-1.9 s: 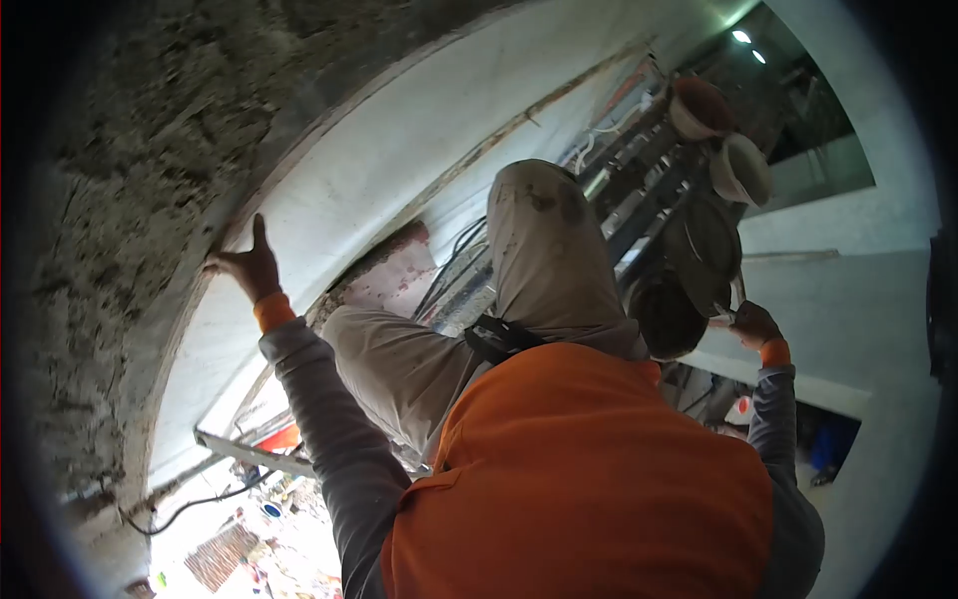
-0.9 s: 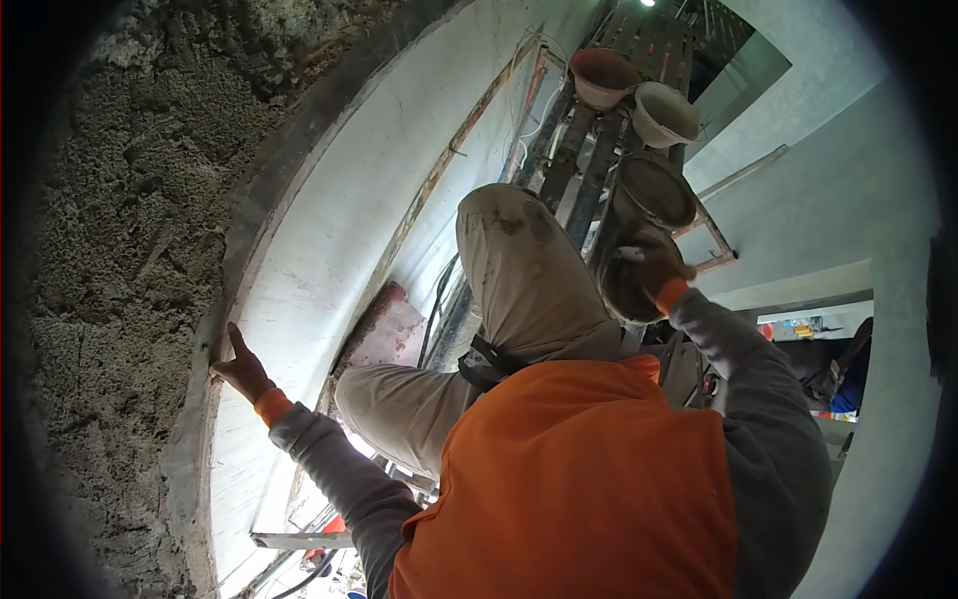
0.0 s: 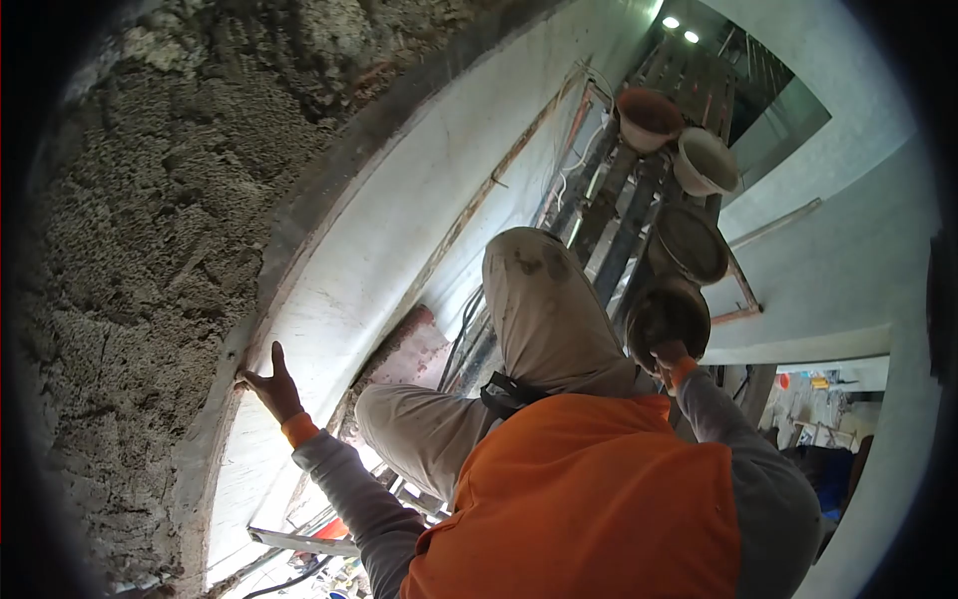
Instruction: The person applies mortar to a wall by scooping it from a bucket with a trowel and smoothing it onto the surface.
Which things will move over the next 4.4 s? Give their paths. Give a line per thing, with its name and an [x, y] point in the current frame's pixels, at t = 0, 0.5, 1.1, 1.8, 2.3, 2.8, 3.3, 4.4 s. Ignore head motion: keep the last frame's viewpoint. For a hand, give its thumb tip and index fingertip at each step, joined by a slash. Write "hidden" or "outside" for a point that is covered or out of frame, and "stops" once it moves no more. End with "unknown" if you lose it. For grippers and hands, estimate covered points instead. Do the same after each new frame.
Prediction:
pointed steel trowel with wooden handle: [659, 326] [662, 335] [689, 325] [481, 123] hidden [77, 147] hidden outside
right hand: [650, 356]/[652, 359] [660, 376]/[661, 378] [693, 369]/[706, 361] [653, 137]/[642, 86] unknown

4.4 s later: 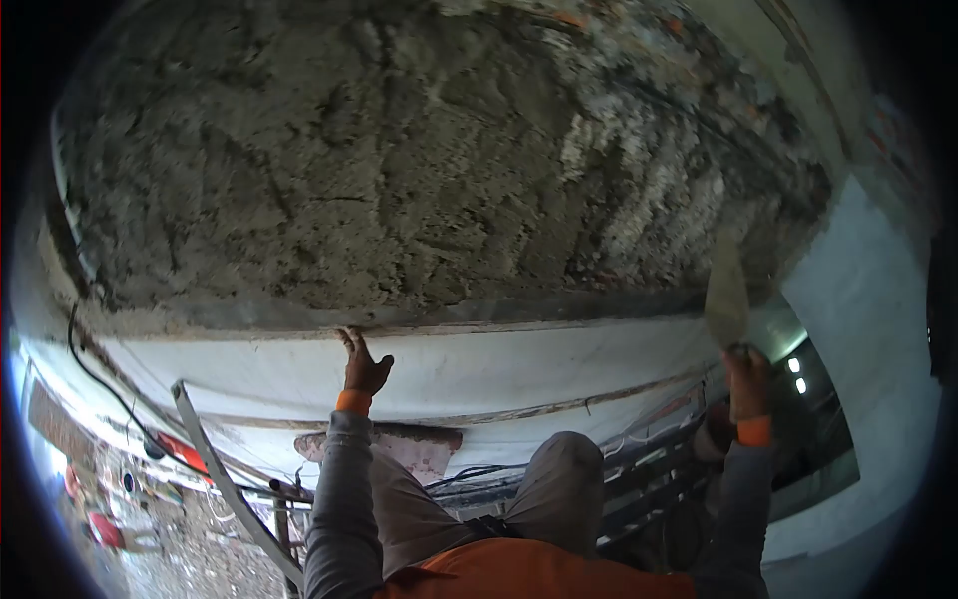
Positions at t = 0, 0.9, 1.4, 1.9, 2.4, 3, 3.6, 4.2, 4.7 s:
pointed steel trowel with wooden handle: [728, 302] [693, 585] [694, 560] [693, 530] [691, 496] [541, 429] [493, 442] [501, 438] [503, 437]
black mortar bucket: [623, 580] [623, 580] [623, 580] [626, 577] [646, 541] [521, 476] [490, 476] [512, 470] [522, 478]
left hand: [388, 357]/[348, 325] [400, 348]/[357, 318] [413, 351]/[352, 328] [411, 350]/[352, 328] [408, 344]/[346, 324] [408, 343]/[348, 326] [405, 345]/[348, 325] [407, 346]/[352, 326] [444, 421]/[394, 393]
right hand: [730, 352]/[733, 360] outside [583, 598]/outside [585, 597]/[591, 593] [657, 527]/[663, 527] [548, 474]/[559, 465] [497, 492]/[507, 489] [509, 491]/[515, 487] [531, 485]/[529, 481]

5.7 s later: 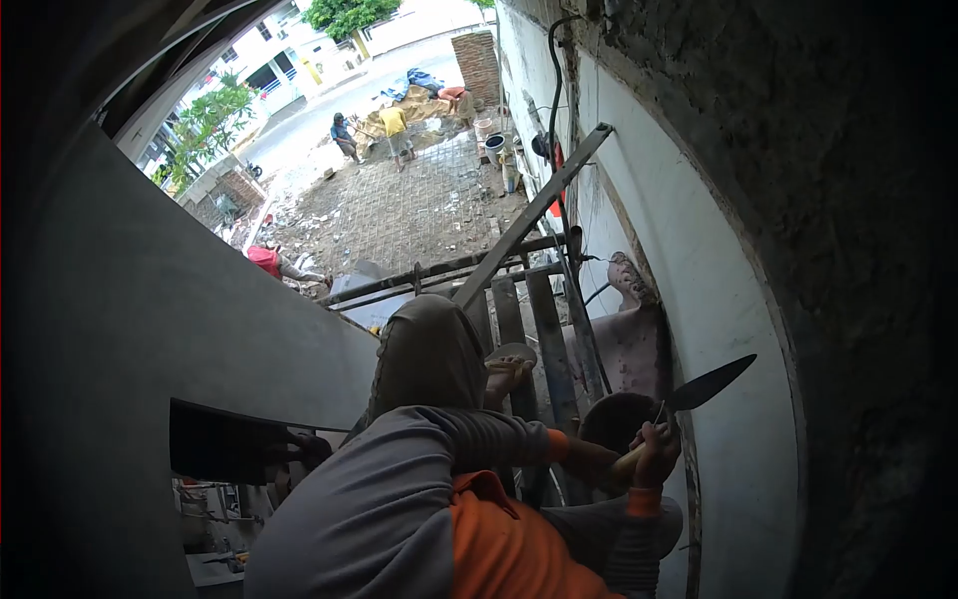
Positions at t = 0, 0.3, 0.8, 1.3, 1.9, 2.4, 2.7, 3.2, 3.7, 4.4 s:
pointed steel trowel with wooden handle: [700, 389] [683, 344] [641, 315] [646, 356] [653, 360] [635, 373] [622, 386] [575, 399] [602, 398] [567, 409]
black mortar bucket: [623, 434] [599, 418] [563, 375] [582, 379] [590, 381] [570, 378] [574, 380] [575, 379] [579, 376] [583, 380]
left hand: [606, 489]/[624, 477] [619, 473]/[635, 448] [588, 408]/[596, 405] [537, 342]/[528, 350] [543, 346]/[536, 354] [541, 314]/[539, 333] [554, 310]/[548, 331] [566, 312]/[561, 330] [575, 312]/[571, 327] [575, 315]/[567, 333]
right hand: [650, 426]/[655, 429] [637, 395]/[643, 397] [607, 362]/[612, 364] [617, 405]/[627, 408] [623, 405]/[635, 401] [602, 422]/[616, 410] [634, 432]/[642, 425] [606, 418]/[609, 413] [626, 422]/[629, 417] [574, 430]/[575, 432]

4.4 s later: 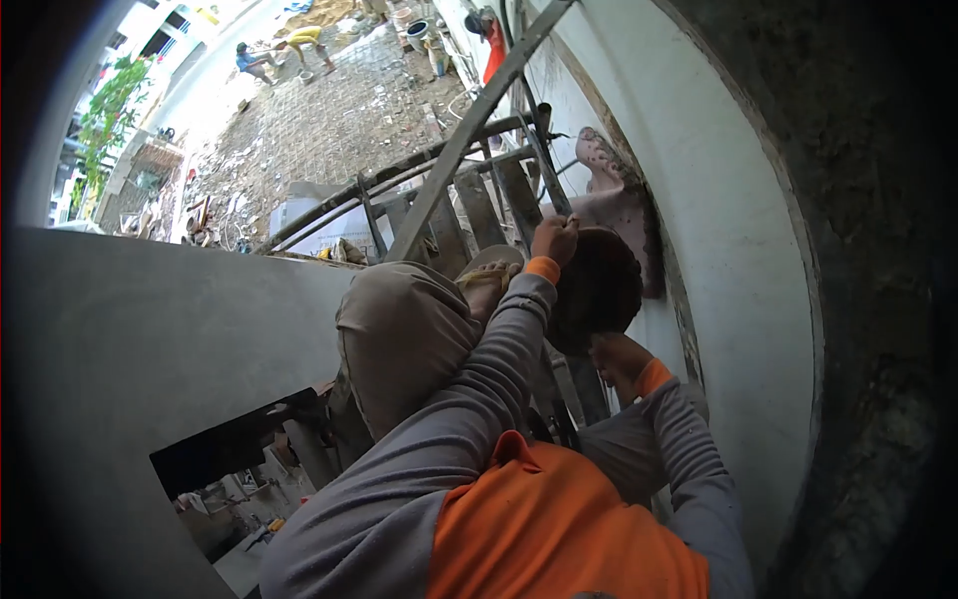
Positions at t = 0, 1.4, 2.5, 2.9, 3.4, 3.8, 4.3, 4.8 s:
pointed steel trowel with wooden handle: [581, 326] [609, 322] hidden hidden hidden hidden hidden hidden
black mortar bucket: [594, 291] [599, 294] [604, 297] stops
left hand: [576, 214]/[566, 235] [583, 212]/[572, 228] [602, 218]/[590, 228] stops
right hand: [594, 351]/[593, 351] [633, 374]/[640, 354] unknown

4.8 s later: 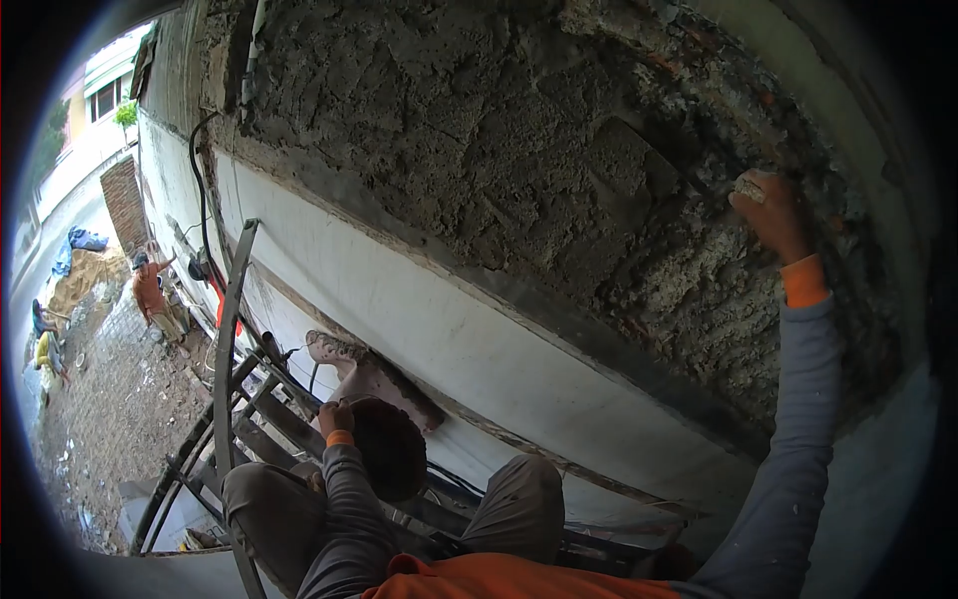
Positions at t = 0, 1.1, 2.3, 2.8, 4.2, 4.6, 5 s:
pointed steel trowel with wooden handle: [686, 153] [455, 425] [423, 444] [398, 476] [584, 34] [707, 17] [561, 90]
right hand: [741, 197]/[751, 174] [501, 444]/[507, 430] [445, 454]/[438, 447] [420, 494]/[413, 487] [690, 110]/[689, 115] [751, 70]/[749, 75] [616, 109]/[624, 94]

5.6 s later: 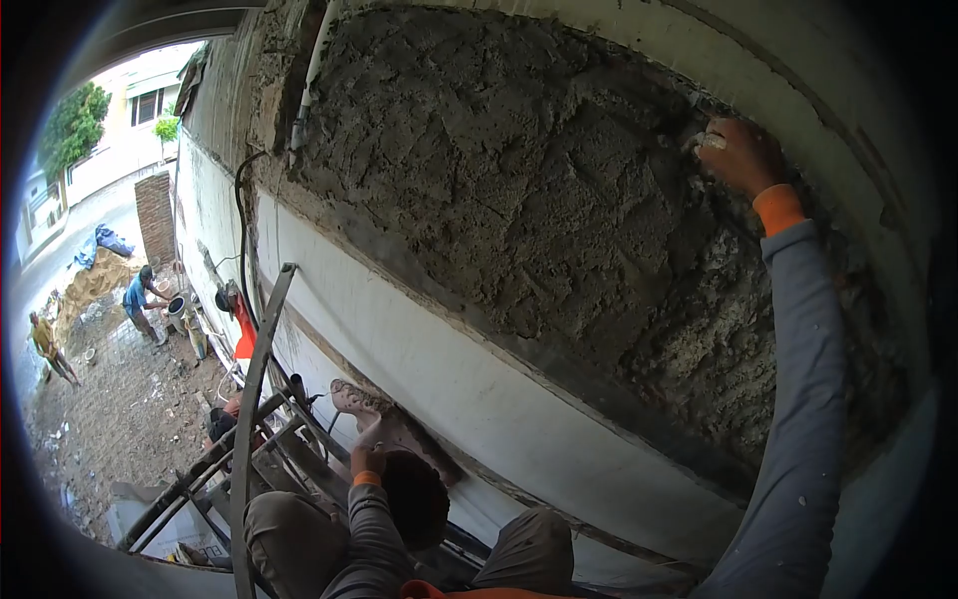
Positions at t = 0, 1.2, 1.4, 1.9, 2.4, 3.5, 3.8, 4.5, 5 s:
pointed steel trowel with wooden handle: [651, 123] [593, 112] [629, 107] [671, 69] [711, 88] [620, 267] [791, 152] [642, 223] [451, 481]
right hand: [707, 147]/[716, 124] [640, 140]/[656, 146] [682, 135]/[693, 136] [740, 125]/[755, 117] [747, 142]/[756, 144] [674, 303]/[679, 287] [774, 229]/[759, 223] [690, 260]/[708, 255] [487, 497]/[490, 493]

